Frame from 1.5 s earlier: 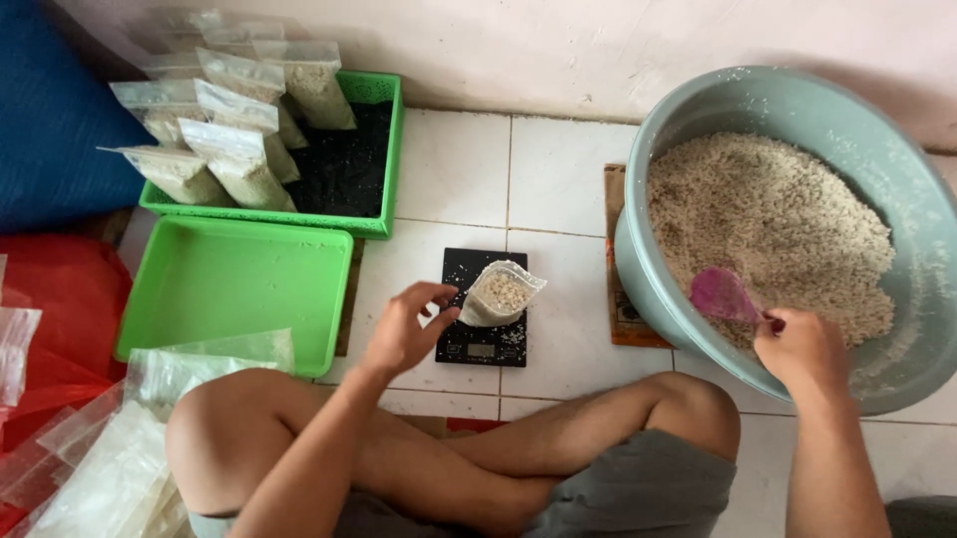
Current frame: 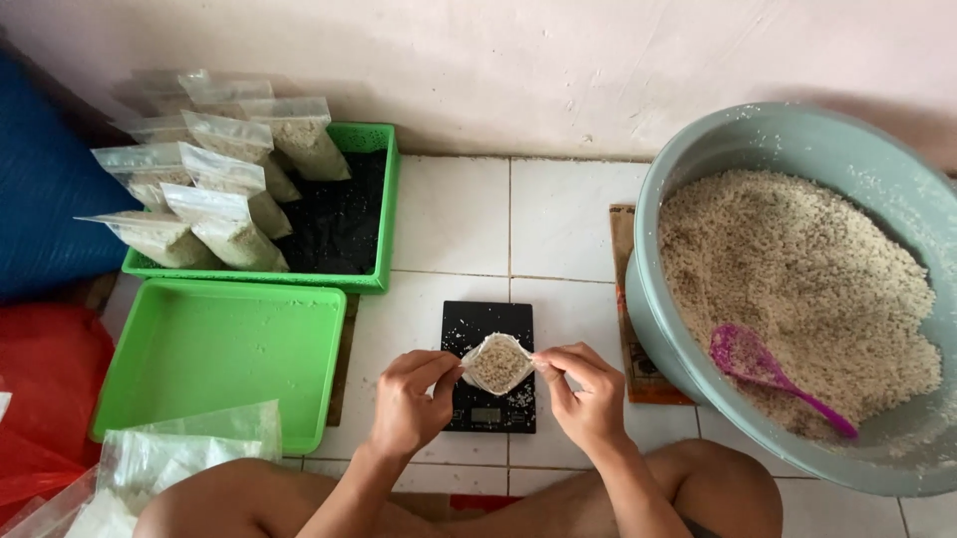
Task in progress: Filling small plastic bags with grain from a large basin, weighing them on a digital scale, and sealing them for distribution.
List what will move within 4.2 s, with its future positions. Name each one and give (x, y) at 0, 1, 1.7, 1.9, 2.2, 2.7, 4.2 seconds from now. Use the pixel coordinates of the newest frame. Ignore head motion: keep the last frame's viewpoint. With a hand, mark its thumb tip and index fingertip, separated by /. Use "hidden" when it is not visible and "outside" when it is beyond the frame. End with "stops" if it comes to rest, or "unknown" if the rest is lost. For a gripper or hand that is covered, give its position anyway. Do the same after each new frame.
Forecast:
pink plastic scoop: (769, 372) (769, 372) (769, 372) (769, 372) (769, 372) (758, 356) (786, 334)
left hand: (453, 372)/(459, 361) (460, 373)/(461, 363) (462, 361)/(463, 358) (462, 367)/(462, 361) (463, 374)/(464, 365) (452, 378)/(453, 355) (443, 365)/(441, 354)
right hand: (539, 363)/(535, 354) (539, 371)/(536, 353) (537, 359)/(537, 357) (538, 366)/(540, 355) (540, 374)/(542, 350) (806, 354)/(808, 346) (812, 360)/(804, 369)

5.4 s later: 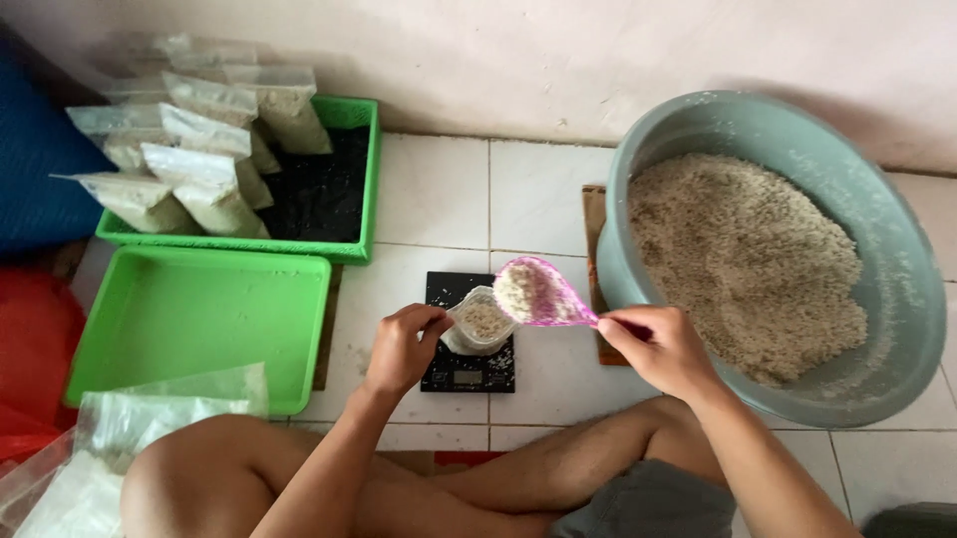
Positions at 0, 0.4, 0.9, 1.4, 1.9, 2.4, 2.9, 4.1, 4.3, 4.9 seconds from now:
pink plastic scoop: (565, 305) (547, 293) (543, 301) (749, 258) (732, 273) (684, 262) (715, 287) (524, 317) (537, 310) (727, 274)
left hand: (448, 318)/(447, 315) (451, 319)/(448, 316) (450, 319)/(448, 316) (448, 328)/(447, 318) (438, 346)/(440, 311) (449, 358)/(438, 295) (437, 335)/(436, 302) (446, 328)/(444, 292) (447, 329)/(445, 293) (448, 330)/(448, 300)
right hand: (602, 327)/(595, 326) (587, 309)/(579, 307) (590, 317)/(585, 311) (756, 303)/(740, 291) (753, 295)/(754, 309) (698, 278)/(699, 295) (734, 303)/(734, 318) (565, 331)/(563, 322) (583, 327)/(578, 319) (753, 308)/(757, 304)

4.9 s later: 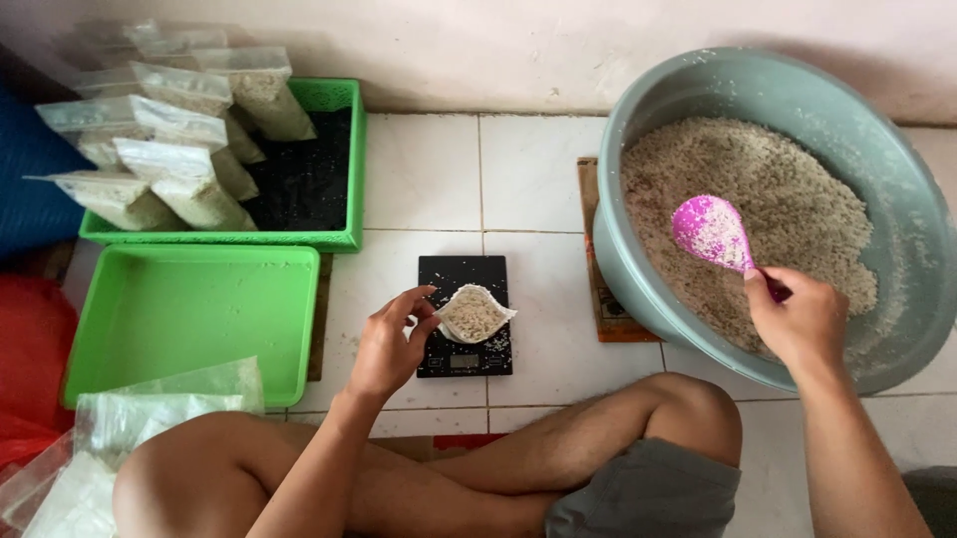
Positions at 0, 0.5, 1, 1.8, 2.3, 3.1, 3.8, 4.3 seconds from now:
pink plastic scoop: (728, 248) (728, 271) (709, 278) (709, 278) (709, 278) (709, 278) (697, 280) (693, 261)
left hand: (434, 322)/(432, 291) (435, 316)/(434, 282) (437, 319)/(436, 283) (435, 314)/(424, 294) (431, 308)/(417, 280) (429, 316)/(423, 284) (402, 309)/(385, 279) (405, 309)/(388, 283)
right hand: (756, 282)/(761, 278) (751, 293)/(763, 308) (517, 323)/(513, 302) (511, 305)/(510, 309) (517, 296)/(518, 302) (537, 302)/(544, 285) (723, 321)/(727, 323) (729, 283)/(712, 288)

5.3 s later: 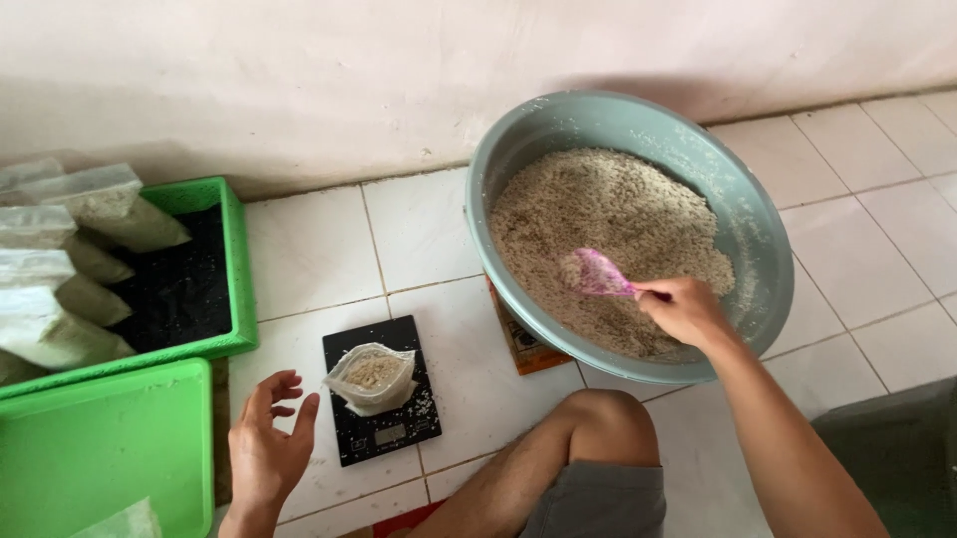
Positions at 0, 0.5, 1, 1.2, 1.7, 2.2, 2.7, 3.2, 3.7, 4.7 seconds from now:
pink plastic scoop: (615, 281) (501, 297) (408, 337) (404, 349) (583, 246) (599, 293) (616, 280) (509, 296) (407, 322) (614, 263)
left hand: (313, 402)/(291, 378) (368, 426)/(345, 372) (372, 435)/(356, 383) (371, 434)/(352, 381) (292, 389)/(271, 362) (278, 389)/(255, 368) (284, 388)/(260, 373) (362, 412)/(341, 372) (372, 424)/(354, 382) (329, 387)/(305, 361)
right hand: (646, 302)/(634, 288) (545, 322)/(536, 295) (459, 338)/(438, 330) (460, 345)/(443, 345) (621, 274)/(616, 253) (630, 310)/(625, 301) (652, 305)/(642, 287) (552, 322)/(544, 295) (457, 330)/(443, 313) (650, 286)/(647, 265)

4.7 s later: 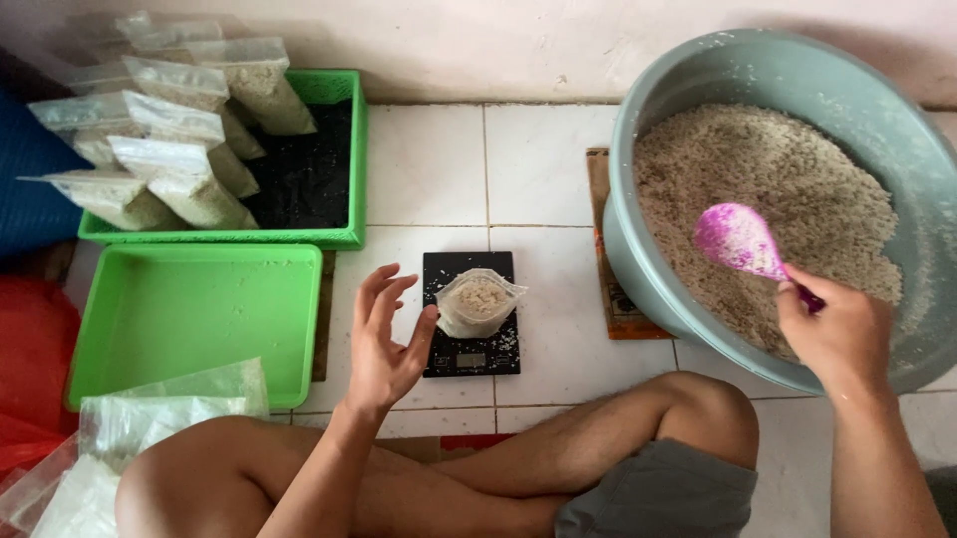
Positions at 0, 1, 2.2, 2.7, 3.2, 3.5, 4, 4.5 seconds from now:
pink plastic scoop: (757, 256) (754, 285) (530, 286) (760, 251) (741, 294) (724, 295) (752, 275) (572, 265)
left hand: (436, 313)/(417, 281) (421, 315)/(403, 284) (463, 351)/(456, 308) (447, 327)/(434, 293) (439, 321)/(425, 292) (435, 325)/(420, 294) (450, 336)/(436, 296) (467, 351)/(458, 308)
right hand: (794, 291)/(797, 267) (792, 321)/(785, 303) (586, 296)/(571, 295) (789, 291)/(795, 268) (780, 324)/(781, 301) (761, 323)/(759, 312) (788, 316)/(788, 293) (609, 296)/(602, 272)

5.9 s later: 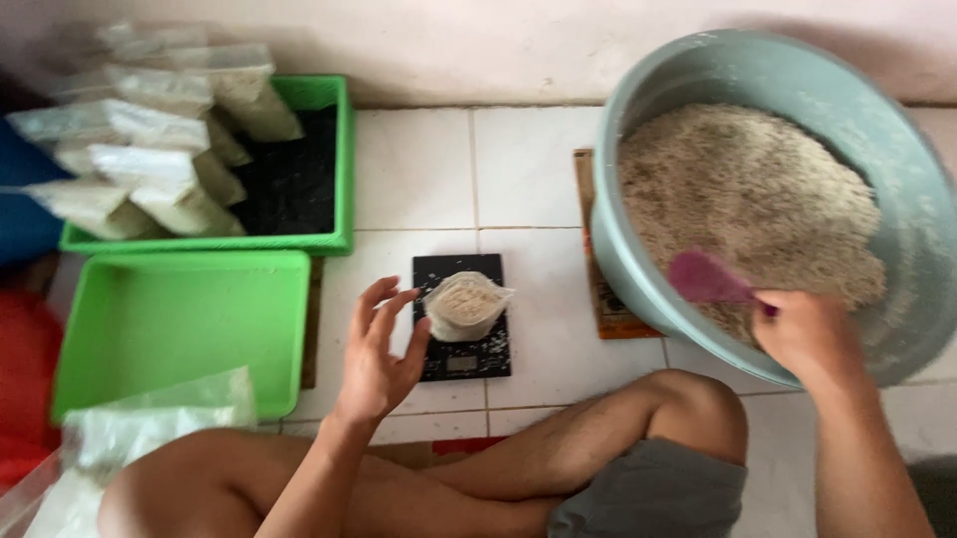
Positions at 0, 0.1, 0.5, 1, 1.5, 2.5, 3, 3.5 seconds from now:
pink plastic scoop: (722, 285) (711, 290) (738, 277) (660, 260) (521, 280) (702, 284) (712, 283) (712, 283)
left hand: (427, 323)/(413, 293) (428, 325)/(415, 295) (423, 328)/(412, 299) (450, 348)/(444, 300) (448, 345)/(442, 309) (424, 311)/(419, 287) (432, 306)/(428, 279) (435, 306)/(423, 281)
right hand: (765, 317)/(763, 297) (747, 315)/(745, 309) (776, 309)/(768, 290) (698, 300)/(698, 270) (573, 293)/(553, 285) (692, 280)/(689, 261) (518, 311)/(518, 284) (510, 293)/(509, 292)

